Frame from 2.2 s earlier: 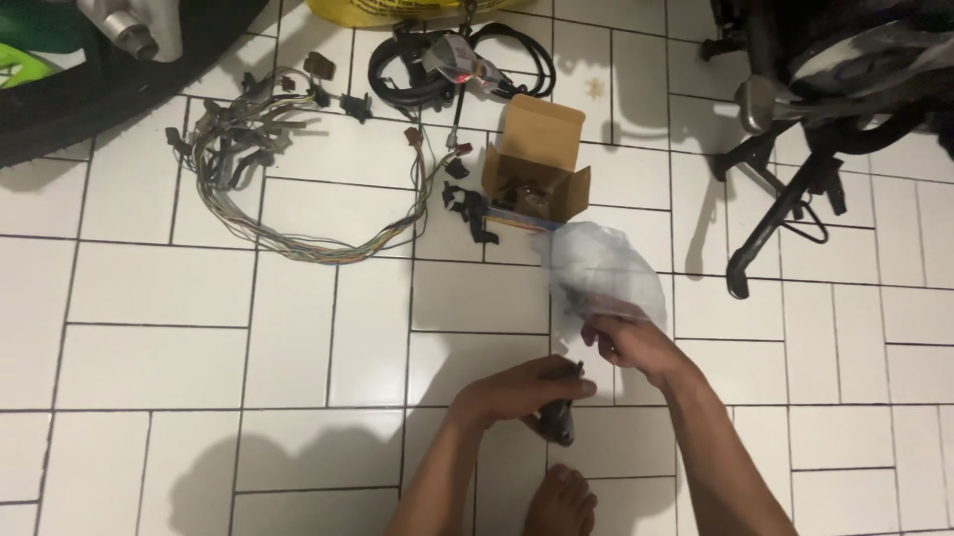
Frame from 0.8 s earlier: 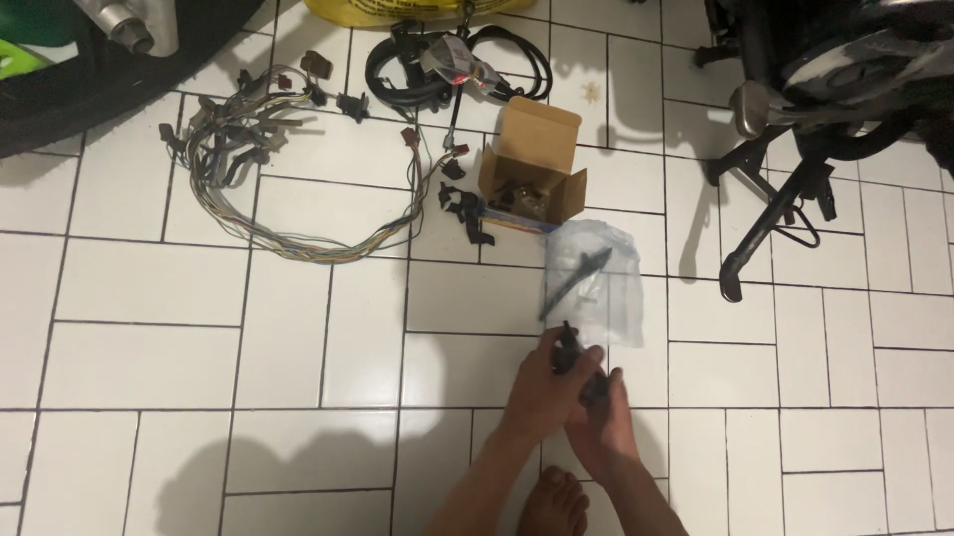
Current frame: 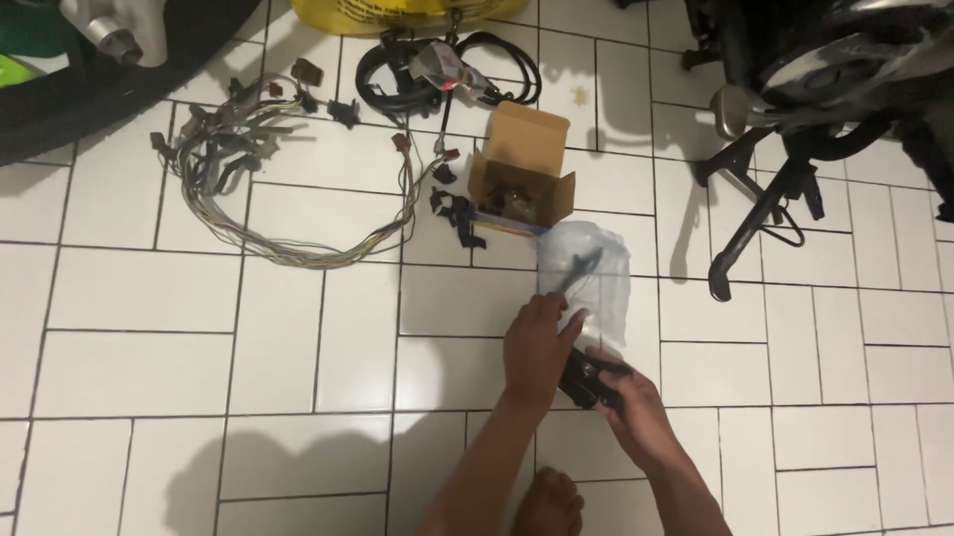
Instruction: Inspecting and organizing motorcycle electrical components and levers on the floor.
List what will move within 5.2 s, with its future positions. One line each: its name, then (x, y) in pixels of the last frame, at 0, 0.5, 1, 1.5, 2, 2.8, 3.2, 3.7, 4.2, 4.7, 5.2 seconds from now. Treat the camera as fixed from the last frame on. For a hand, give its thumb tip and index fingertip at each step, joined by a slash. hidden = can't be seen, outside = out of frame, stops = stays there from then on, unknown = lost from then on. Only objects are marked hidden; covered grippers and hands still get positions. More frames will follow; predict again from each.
clear plastic bag with lever: (584, 280) (587, 278) (579, 275) (577, 282) (586, 279) (588, 286) (594, 285) (542, 304) (526, 321) (527, 183) (518, 220)
black lever housing: (592, 381) (611, 325) (565, 270) (564, 266) (568, 257) (583, 265) (592, 275) (541, 296) (528, 317) (528, 183) (523, 207)
small open cardboard box: (522, 176) (522, 176) (522, 176) (522, 176) (522, 176) (522, 176) (522, 176) (522, 176) (522, 176) (522, 176) (552, 172)
left hand: (580, 316)/(562, 311) (586, 325)/(581, 311) (581, 332)/(571, 307) (560, 345)/(553, 300) (569, 339)/(524, 300) (567, 344)/(546, 324) (566, 352)/(549, 317) (539, 314)/(520, 289) (515, 307)/(517, 289) (533, 296)/(500, 262) (527, 298)/(507, 270)
right hand: (611, 377)/(592, 357) (608, 327)/(619, 306) (574, 305)/(590, 262) (580, 303)/(602, 286) (609, 368)/(602, 355) (596, 284)/(651, 247) (617, 266)/(610, 282) (579, 338)/(576, 326) (538, 346)/(545, 304) (535, 209)/(523, 149) (504, 242)/(533, 183)

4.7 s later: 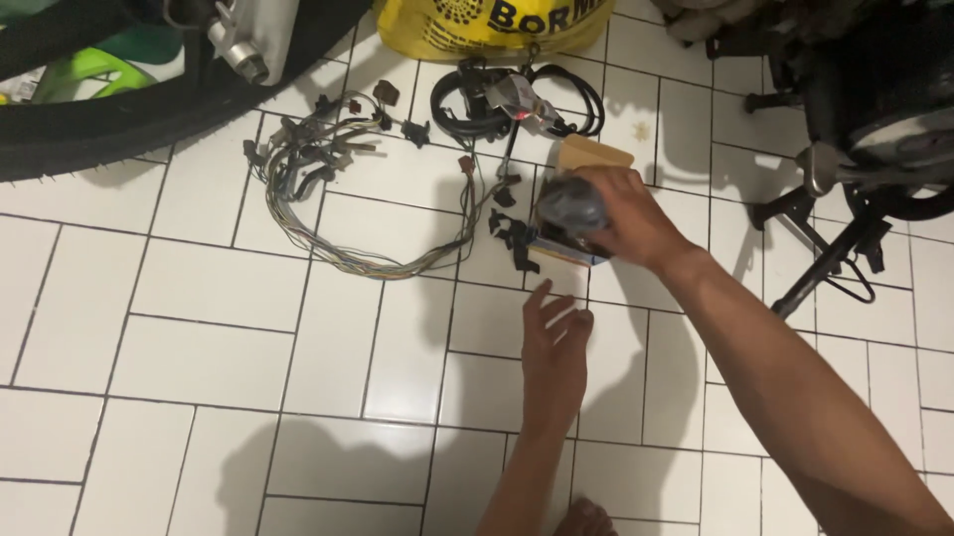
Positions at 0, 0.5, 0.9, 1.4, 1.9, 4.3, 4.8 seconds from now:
clear plastic bag with lever: (572, 205) (560, 240) (568, 178) (574, 153) (607, 158) stops
black lever housing: (572, 205) (565, 228) (567, 192) (569, 143) (602, 149) hidden hidden
small open cardboard box: (590, 186) (604, 198) (624, 153) (594, 112) (608, 126) stops
multicolored wiring harness: (362, 217) (362, 217) (362, 217) (362, 217) (381, 196) hidden hidden
left hand: (584, 317)/(549, 282) (577, 319)/(555, 291) (578, 257)/(562, 218) (427, 329)/(418, 295) (389, 240)/(392, 239) unknown
right hand: (584, 232)/(574, 175) (550, 263)/(580, 206) (572, 211)/(599, 148) (561, 209)/(587, 138) (533, 239)/(535, 234) unknown

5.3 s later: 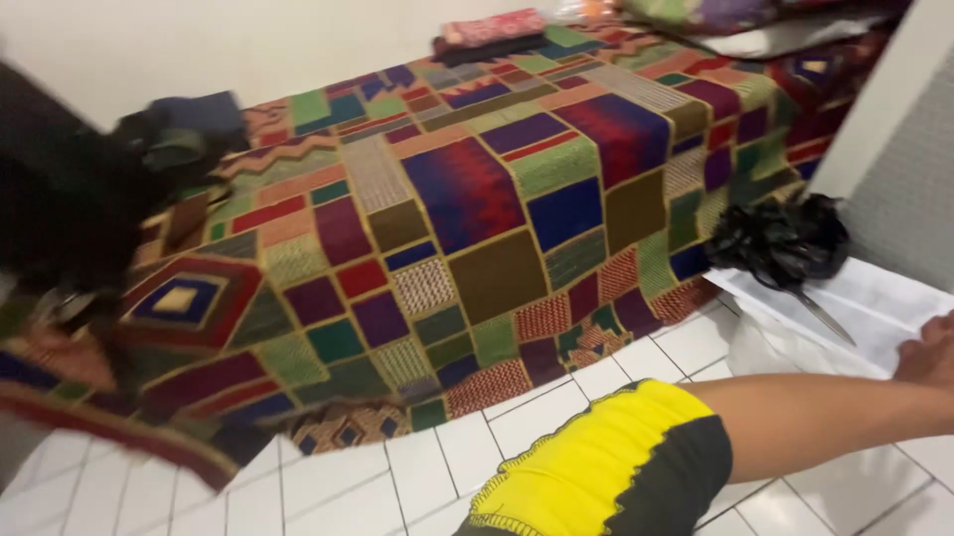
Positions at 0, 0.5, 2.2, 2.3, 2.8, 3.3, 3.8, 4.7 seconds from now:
left hand: outside (905, 257)/(849, 224) outside outside unknown

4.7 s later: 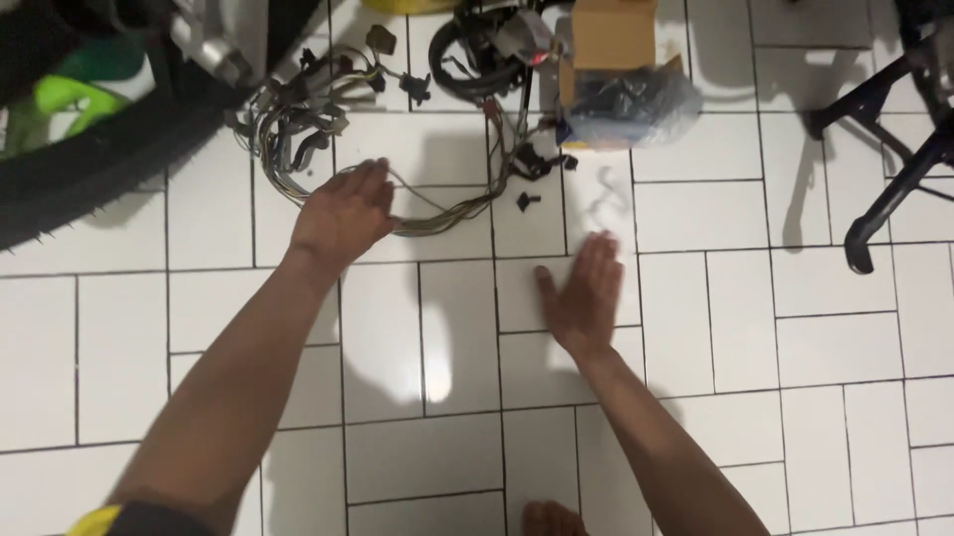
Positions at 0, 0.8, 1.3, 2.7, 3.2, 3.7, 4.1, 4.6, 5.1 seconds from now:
multicolored wiring harness: (365, 171) (357, 162) (349, 123) (368, 118) stops
white tissue: (607, 205) (476, 246) (565, 244) (552, 284) (644, 301) (645, 311) (498, 271) (551, 300) (650, 273)
small black scrap: (526, 199) (446, 277) (526, 254) (526, 254) (638, 303) hidden hidden hidden hidden
left hand: (391, 216)/(387, 182) (386, 230)/(392, 205) (379, 139)/(362, 141) (388, 131)/(374, 129) (389, 130)/(373, 129) (387, 130)/(371, 128) (388, 140)/(377, 139) stops
right hand: (544, 266)/(601, 234) (461, 343)/(469, 269) (491, 309)/(543, 268) (584, 315)/(566, 295) (657, 306)/(647, 283) (638, 336)/(633, 313) (508, 305)/(493, 276) (517, 337)/(545, 299) (599, 300)/(635, 277)

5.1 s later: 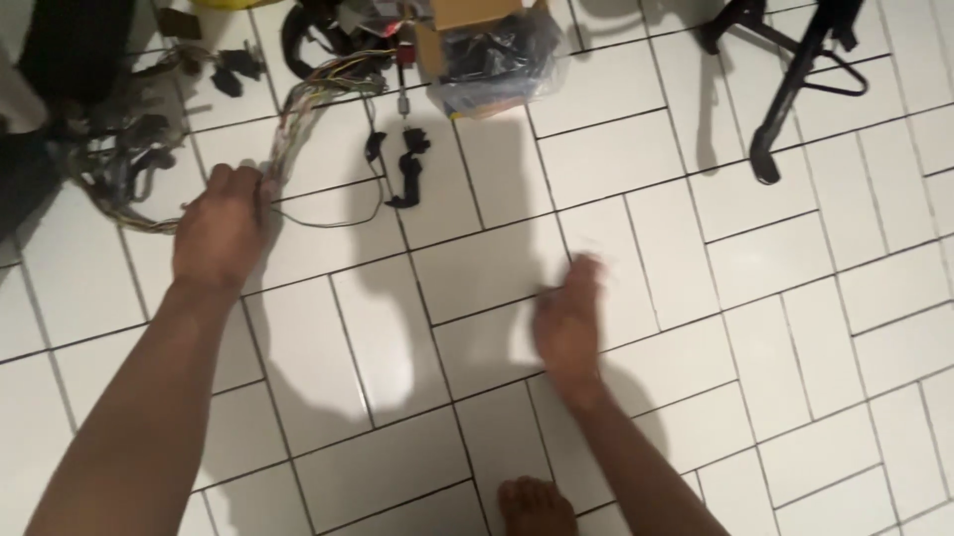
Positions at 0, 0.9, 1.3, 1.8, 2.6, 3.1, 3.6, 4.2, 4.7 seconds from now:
multicolored wiring harness: (231, 164) (212, 176) (210, 189) (212, 191) (217, 186) (215, 175) (217, 163) (244, 156) (235, 156)
white tissue: (589, 256) (378, 152) (403, 147) (404, 142) (420, 205) (507, 176) (476, 178) (527, 113) (451, 226)
long crumpled black scrap: (408, 180) (394, 134) (384, 152) (385, 153) (405, 208) (499, 175) (471, 185) (522, 112) (454, 231)
left hand: (269, 185)/(256, 185) (256, 202)/(252, 199) (261, 195)/(254, 194) (259, 195)/(253, 191) (271, 193)/(267, 188) (287, 207)/(273, 199) (264, 187)/(254, 173) (250, 188)/(246, 177) (404, 199)/(428, 183)
right hand: (543, 295)/(574, 263) (385, 202)/(373, 164) (404, 175)/(393, 148) (399, 170)/(377, 150) (435, 233)/(417, 204) (503, 193)/(488, 182) (479, 196)/(474, 174) (530, 137)/(517, 122) (478, 225)/(462, 219)

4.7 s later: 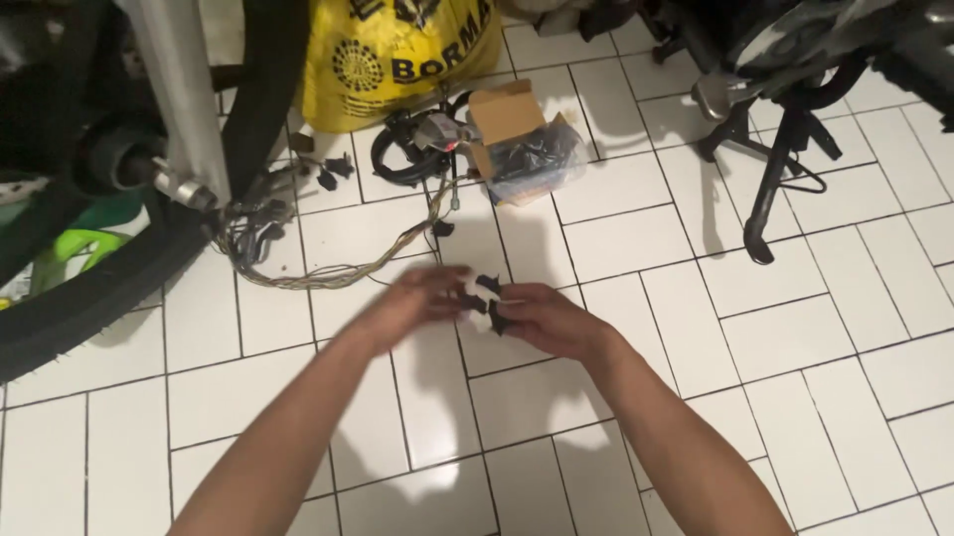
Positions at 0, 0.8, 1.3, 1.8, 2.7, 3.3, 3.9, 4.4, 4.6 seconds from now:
white tissue: (481, 302) (473, 278) (479, 296) (486, 298) (589, 101) (577, 98) (614, 118) (676, 223) (706, 208)
long crumpled black scrap: (484, 301) (469, 263) hidden hidden hidden hidden hidden hidden hidden
left hand: (445, 281)/(463, 269) (471, 290)/(473, 282) (469, 299)/(479, 298) (475, 302)/(477, 298) (462, 346)/(439, 282) (466, 346)/(441, 279) (465, 334)/(442, 268) (455, 291)/(447, 247) (510, 355)/(494, 318)
right hand: (503, 301)/(490, 297) (484, 302)/(486, 285) (486, 305)/(482, 287) (493, 314)/(487, 281) (606, 108)/(601, 102) (599, 103)/(597, 102) (611, 134)/(607, 129) (687, 225)/(663, 220) (736, 217)/(688, 206)

